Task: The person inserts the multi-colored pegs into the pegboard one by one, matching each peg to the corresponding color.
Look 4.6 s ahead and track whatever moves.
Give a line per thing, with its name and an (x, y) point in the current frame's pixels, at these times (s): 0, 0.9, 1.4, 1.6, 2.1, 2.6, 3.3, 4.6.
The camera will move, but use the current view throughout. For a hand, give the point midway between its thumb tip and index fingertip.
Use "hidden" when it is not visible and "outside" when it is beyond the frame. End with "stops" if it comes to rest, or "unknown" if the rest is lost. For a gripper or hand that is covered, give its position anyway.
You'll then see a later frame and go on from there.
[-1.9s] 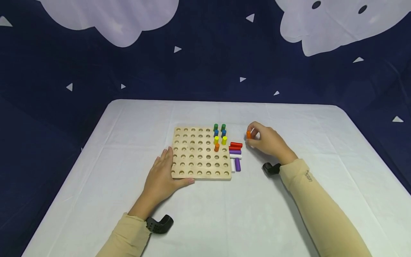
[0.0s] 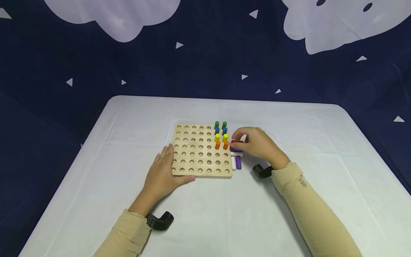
red peg: (236, 141) (243, 141) (245, 137) (243, 137) (227, 149) (219, 150) stops
right hand: (233, 144) (242, 143) (244, 139) (242, 139) (227, 152) (218, 154) (219, 154) (242, 145)

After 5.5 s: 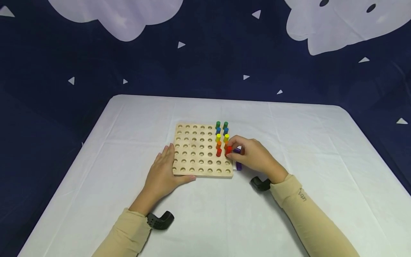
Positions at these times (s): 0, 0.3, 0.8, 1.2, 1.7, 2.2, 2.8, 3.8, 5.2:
purple peg: (237, 151) (237, 151) (237, 151) (240, 148) (243, 147) (227, 158) (220, 159) stops
purple peg: (239, 166) (239, 166) (239, 166) (239, 166) (239, 166) (239, 166) hidden (238, 162) (234, 157)
right hand: (228, 153) (227, 155) (238, 145) (239, 149) (242, 151) (227, 160) (219, 162) (239, 165) (233, 161)

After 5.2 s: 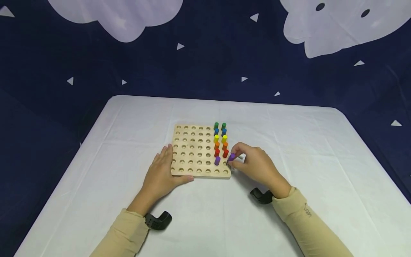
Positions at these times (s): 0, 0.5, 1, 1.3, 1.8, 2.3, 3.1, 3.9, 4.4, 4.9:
white peg: (236, 154) (236, 154) (236, 154) (237, 153) (243, 153) (233, 158) (220, 169) stops
white peg: (232, 165) (232, 165) (232, 165) (232, 165) (232, 165) (232, 165) (232, 165) (232, 165) (233, 162) (242, 157)
right hand: (231, 161) (226, 165) (239, 152) (238, 154) (243, 154) (234, 161) (218, 172) (235, 156) (233, 163) (241, 158)

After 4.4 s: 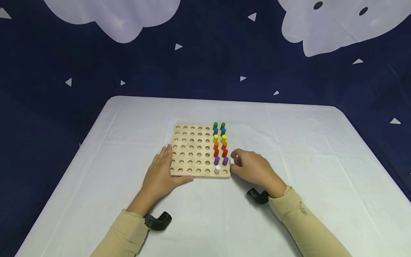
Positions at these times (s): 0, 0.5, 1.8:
white peg: (232, 162) (241, 156) hidden
right hand: (232, 163) (240, 158) unknown

